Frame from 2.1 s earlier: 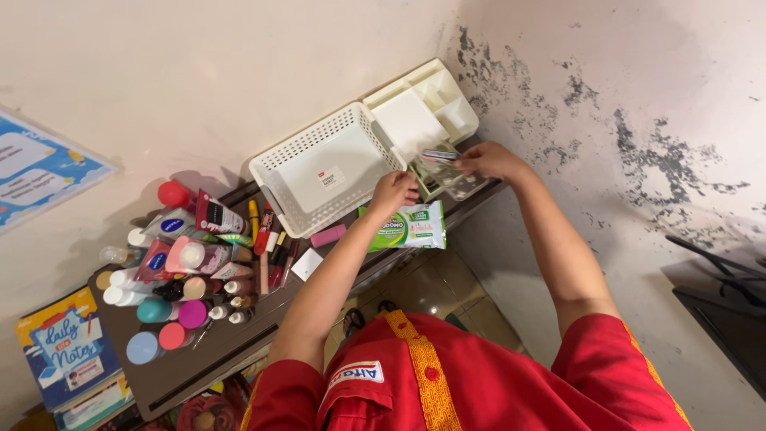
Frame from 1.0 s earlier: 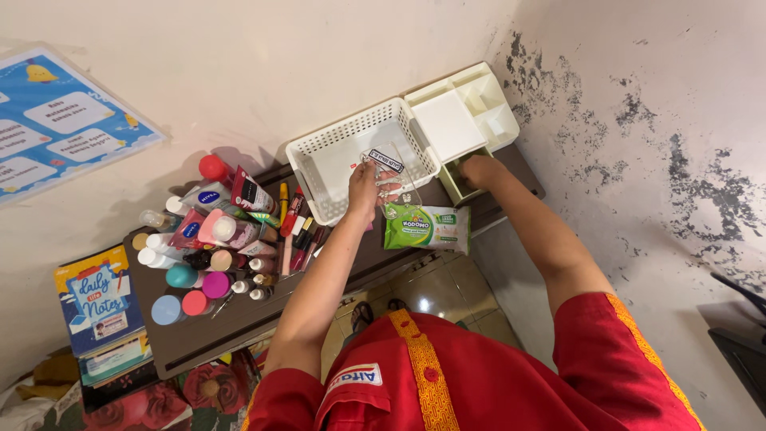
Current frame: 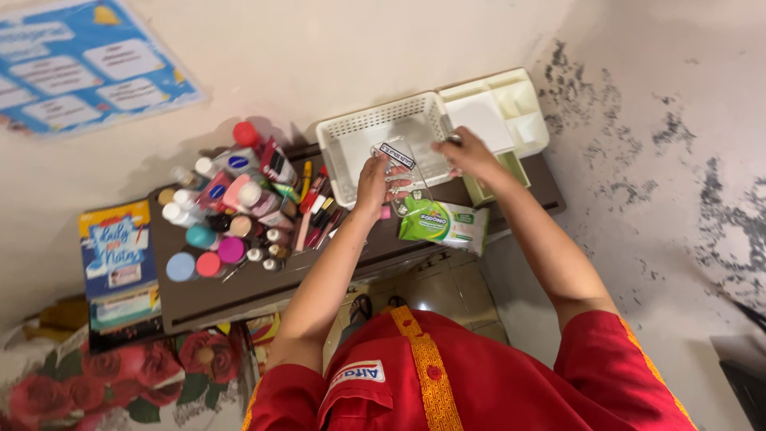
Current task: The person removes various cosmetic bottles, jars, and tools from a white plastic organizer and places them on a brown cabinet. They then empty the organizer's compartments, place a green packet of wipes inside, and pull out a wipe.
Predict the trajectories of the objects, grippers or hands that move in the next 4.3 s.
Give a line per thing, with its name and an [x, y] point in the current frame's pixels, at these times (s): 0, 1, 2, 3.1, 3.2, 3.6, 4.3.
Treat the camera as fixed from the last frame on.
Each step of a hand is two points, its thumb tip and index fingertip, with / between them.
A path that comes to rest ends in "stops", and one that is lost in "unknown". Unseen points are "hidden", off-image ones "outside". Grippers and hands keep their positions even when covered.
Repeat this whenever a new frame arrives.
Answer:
clear phone case with sticker: [401, 175] [213, 234] [192, 320] [193, 297] stops
green wet wipes packet: [443, 225] [443, 225] [443, 225] [443, 225] [443, 225] [428, 220] [432, 211]
small dark clip: [452, 141] [240, 225] [216, 322] hidden hidden hidden hidden
left hand: [383, 155]/[390, 160] [189, 240]/[177, 231] [173, 321]/[153, 333] [203, 272]/[171, 262] [240, 255]/[223, 242] [359, 203]/[358, 191] [381, 167]/[376, 161]
right hand: [438, 148]/[445, 147] [238, 239]/[237, 218] [208, 335]/[209, 317] [248, 263]/[245, 256] [288, 238]/[286, 232] [408, 250]/[403, 201] [410, 221]/[405, 178]

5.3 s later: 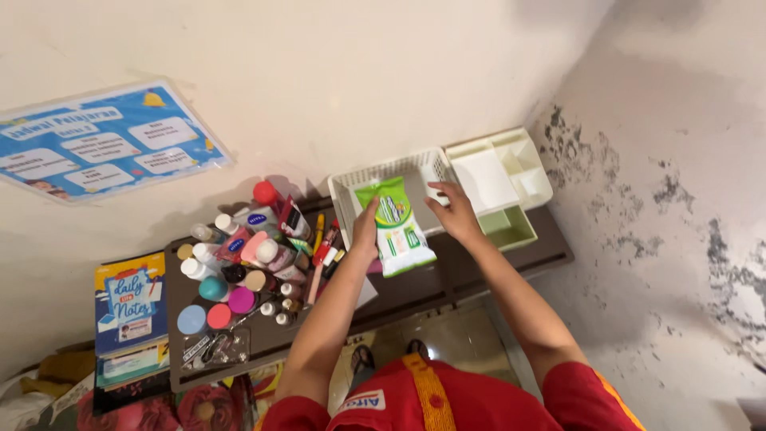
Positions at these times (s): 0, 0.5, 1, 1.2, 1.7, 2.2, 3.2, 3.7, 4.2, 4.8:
green wet wipes packet: [396, 225] [404, 219] [397, 207] [395, 206] [392, 207] [400, 198] [398, 188] [397, 187] [399, 186] [391, 192]
left hand: [378, 199]/[386, 203] [390, 194]/[399, 200] [374, 175]/[385, 183] [371, 175]/[382, 184] [370, 178]/[380, 184] [385, 186]/[391, 183] [396, 191]/[396, 181] [393, 190]/[395, 181] [393, 188]/[394, 179] [380, 185]/[384, 179]
right hand: [427, 199]/[430, 183] [409, 210]/[407, 182] [400, 228]/[396, 208] [401, 236]/[396, 214] [403, 236]/[400, 221] [423, 217]/[421, 209] [419, 206]/[423, 206] [418, 204]/[423, 205] [419, 202]/[423, 200] [411, 199]/[414, 199]

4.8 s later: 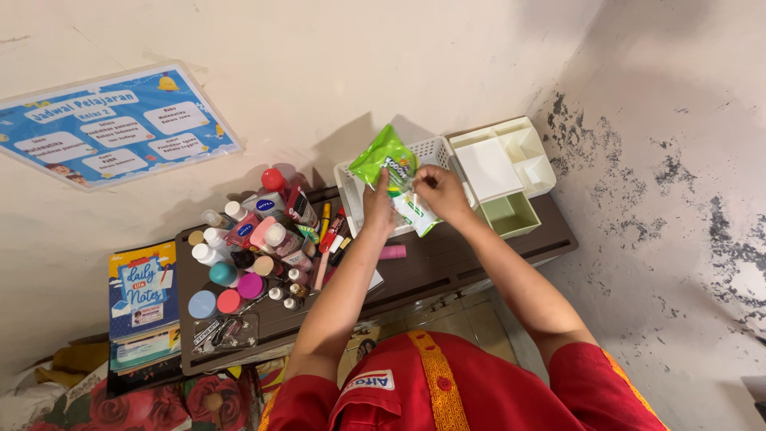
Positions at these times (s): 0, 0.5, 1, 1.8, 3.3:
green wet wipes packet: [394, 178] [387, 182] [392, 192] [442, 262] [431, 249]
white wet wipe: [413, 182] [429, 164] [465, 180] [505, 205] [519, 254]
light green organizer drawer: [509, 215] [509, 215] [509, 215] hidden [541, 227]
left hand: [383, 170]/[387, 165] [365, 171]/[371, 171] [399, 192]/[367, 177] [443, 266]/[439, 230] [482, 236]/[472, 239]
right hand: [414, 183]/[416, 183] [456, 155]/[448, 151] [479, 142]/[473, 140] [509, 179]/[510, 157] [515, 259]/[524, 253]

